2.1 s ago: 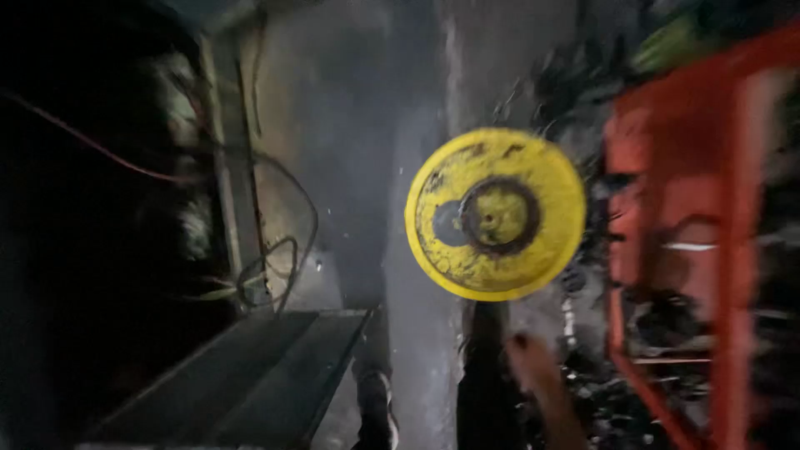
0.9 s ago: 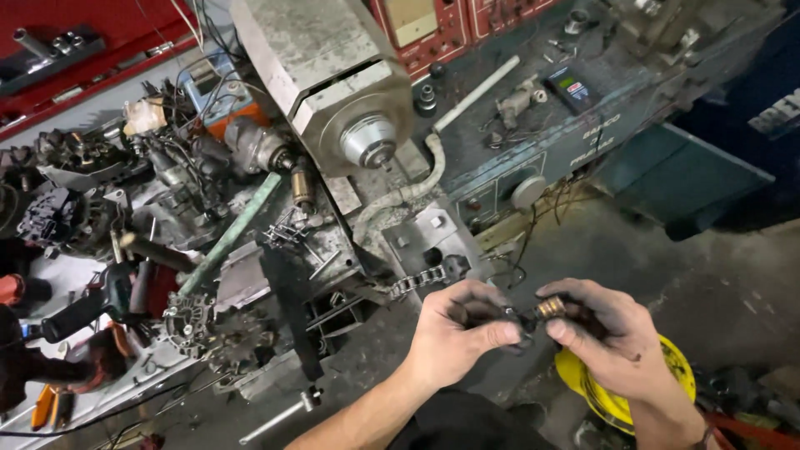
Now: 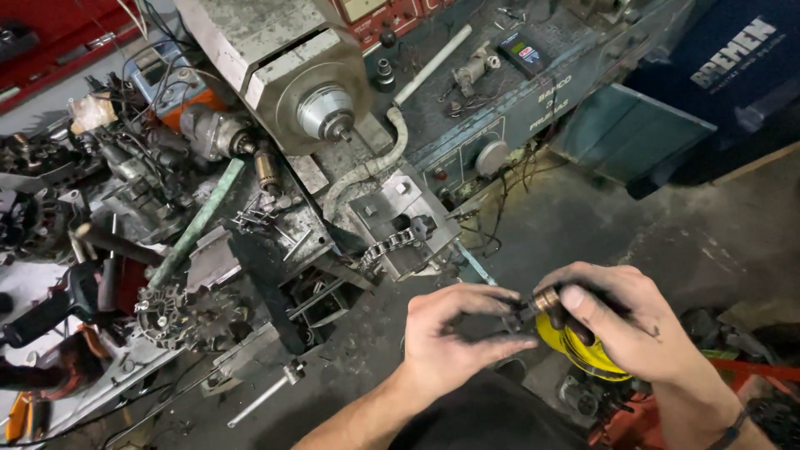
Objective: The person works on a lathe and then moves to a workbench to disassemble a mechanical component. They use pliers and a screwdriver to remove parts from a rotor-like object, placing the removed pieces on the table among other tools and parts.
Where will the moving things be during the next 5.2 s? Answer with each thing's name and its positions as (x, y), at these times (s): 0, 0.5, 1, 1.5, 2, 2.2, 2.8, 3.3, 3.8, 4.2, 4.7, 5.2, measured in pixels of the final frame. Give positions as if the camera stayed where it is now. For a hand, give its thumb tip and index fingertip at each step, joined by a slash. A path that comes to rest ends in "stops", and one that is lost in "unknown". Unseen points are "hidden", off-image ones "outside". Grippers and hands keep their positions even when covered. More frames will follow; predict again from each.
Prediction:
small black and copper slip ring: (535, 306) (496, 320) (458, 330) (450, 330) (462, 341) (461, 343) (446, 327) (439, 302) (442, 309) (447, 319) (446, 326) (444, 317)
left hand: (527, 345)/(502, 313) (483, 360)/(466, 343) (433, 373)/(414, 325) (433, 366)/(417, 346) (441, 378)/(428, 355) (437, 378)/(425, 356) (421, 355)/(410, 343) (410, 332)/(405, 284) (429, 330)/(422, 294) (428, 337)/(420, 309) (424, 341)/(421, 310) (430, 336)/(424, 307)
right hand: (568, 286)/(545, 297) (506, 332)/(497, 306) (469, 342)/(468, 313) (459, 344)/(456, 308) (475, 349)/(466, 322) (473, 353)/(466, 324) (472, 326)/(462, 312) (458, 318)/(456, 298) (458, 318)/(458, 295) (462, 320)/(465, 309) (467, 329)/(461, 308) (474, 329)/(467, 308)

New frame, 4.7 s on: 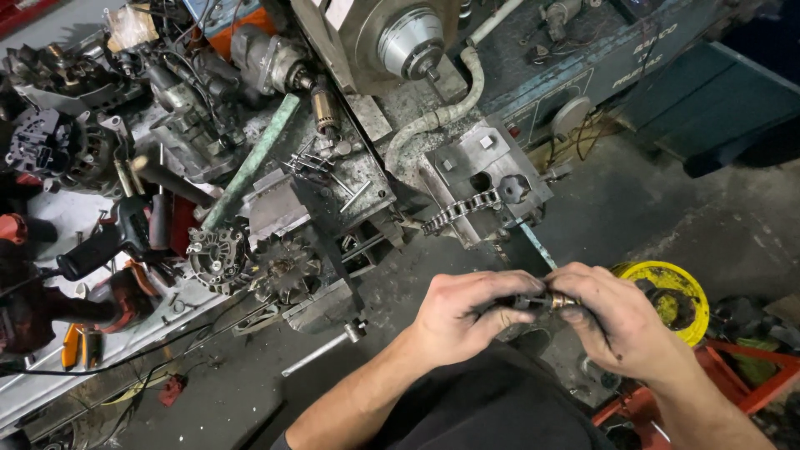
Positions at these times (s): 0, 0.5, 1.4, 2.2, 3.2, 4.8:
small black and copper slip ring: (548, 301) (540, 291) (345, 292) (283, 240) (267, 239) hidden
dark alternator rotor with fan: (286, 270) (286, 270) (286, 270) (286, 270) (286, 270) (268, 238)
steel vise handle: (320, 352) (320, 352) (320, 352) (322, 338) (355, 312) hidden
left hand: (529, 316)/(530, 283) (531, 311)/(527, 279) (327, 359)/(312, 344) (312, 358)/(296, 340) (378, 305)/(375, 282) (306, 244)/(250, 222)
right hand: (560, 305)/(559, 283) (562, 304)/(561, 282) (355, 298)/(342, 286) (282, 260)/(273, 238) (283, 251)/(262, 236) unknown

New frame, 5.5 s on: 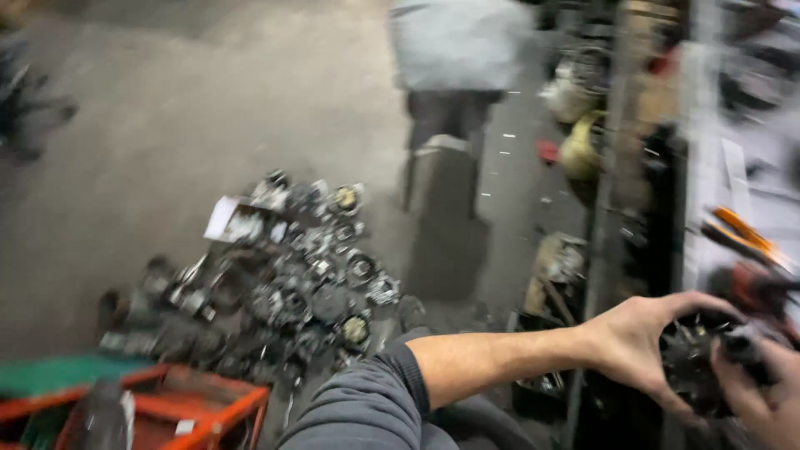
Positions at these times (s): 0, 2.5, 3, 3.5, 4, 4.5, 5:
small black and copper slip ring: (742, 345) hidden hidden (376, 329) (558, 387) (626, 423) (651, 427)
dark alternator rotor with fan: (705, 361) (89, 258) hidden hidden hidden hidden hidden
right hand: (709, 359)/(711, 362) (108, 259)/(104, 253) (273, 254)/(275, 260) (363, 330)/(369, 333) (543, 404)/(548, 397) (619, 419)/(620, 428) outside

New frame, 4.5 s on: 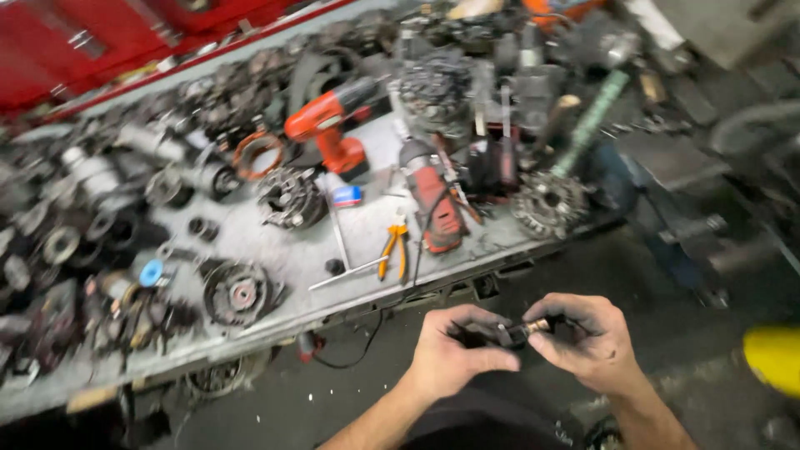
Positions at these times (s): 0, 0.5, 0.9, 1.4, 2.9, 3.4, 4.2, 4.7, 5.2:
small black and copper slip ring: (529, 329) (506, 313) (443, 313) (318, 309) (287, 332) (292, 340) (321, 309) (374, 310) (359, 303)
left hand: (514, 365)/(507, 332) (515, 356)/(488, 329) (452, 346)/(434, 319) (322, 357)/(324, 328) (295, 372)/(290, 346) (299, 373)/(293, 351) (319, 332)/(328, 312) (323, 331)/(322, 311) (256, 329)/(248, 307)
right hand: (532, 336)/(534, 322) (531, 292)/(509, 278) (463, 301)/(460, 290) (355, 301)/(348, 289) (336, 327)/(326, 312) (330, 338)/(329, 319) (361, 309)/(368, 293) (430, 290)/(434, 285) (376, 285)/(381, 282)

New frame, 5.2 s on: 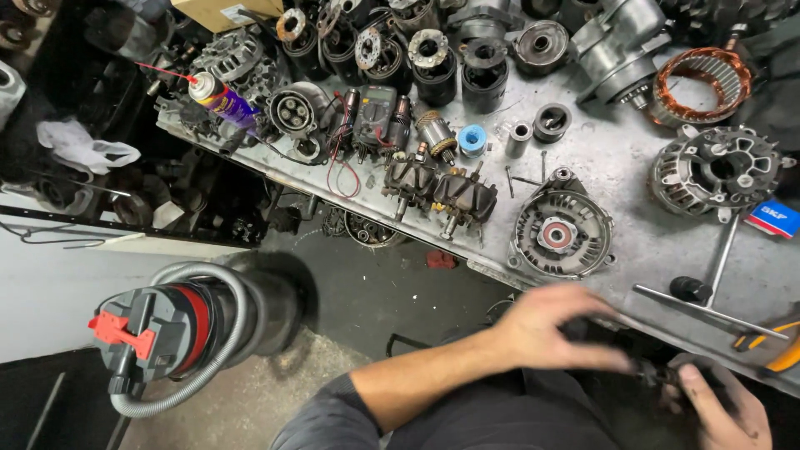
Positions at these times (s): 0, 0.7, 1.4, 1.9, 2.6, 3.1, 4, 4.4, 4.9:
small black and copper slip ring: (655, 374) (645, 349) (649, 228) (642, 218) stops
rusty claw-pole alternator rotor with fan: (465, 198) (465, 198) (459, 193) (458, 190) (449, 191) (469, 186) (478, 205) (471, 214) (475, 221)
left hand: (608, 358)/(602, 317) (443, 234)/(433, 233) (457, 238)/(443, 243) (443, 228)/(425, 221) (420, 224)/(442, 237) (451, 191)/(440, 195) (488, 226)/(492, 194) (471, 236)/(487, 209) (471, 243)/(487, 212)
right hand: (689, 373)/(682, 365) (681, 345)/(671, 338) (640, 232)/(662, 221) (667, 269)/(700, 247) (641, 301)/(654, 292) (484, 212)/(520, 192) (478, 255)/(469, 259) (469, 270)/(467, 266) (466, 283)/(470, 279)

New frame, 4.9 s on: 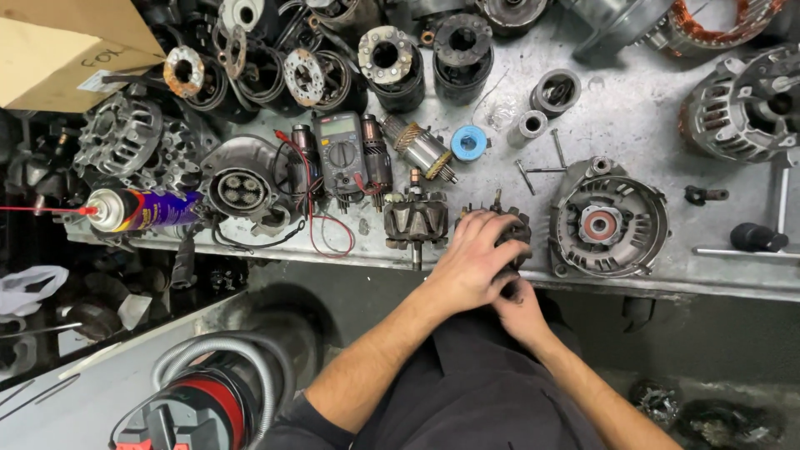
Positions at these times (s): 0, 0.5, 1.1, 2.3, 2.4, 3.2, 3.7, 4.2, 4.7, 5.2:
rusty claw-pole alternator rotor with fan: (496, 239) (502, 235) (503, 233) (545, 289) (548, 293) (540, 289) (536, 306) (536, 313) (514, 362) (518, 373)
left hand: (510, 280)/(524, 244) (516, 276)/(482, 202) (534, 258)/(487, 217) (496, 355)/(510, 249) (506, 363)/(515, 261) (476, 325)/(505, 239) (460, 303)/(510, 252) (448, 299)/(506, 265) (484, 337)/(548, 302) (498, 320)/(556, 298)
right hand: (492, 290)/(493, 282) (494, 286)/(489, 274) (505, 286)/(503, 272) (603, 312)/(564, 310) (598, 313)/(561, 317) (589, 337)/(585, 310) (584, 357)/(585, 314) (597, 361)/(588, 321) (608, 356)/(603, 315) (553, 364)/(544, 344)

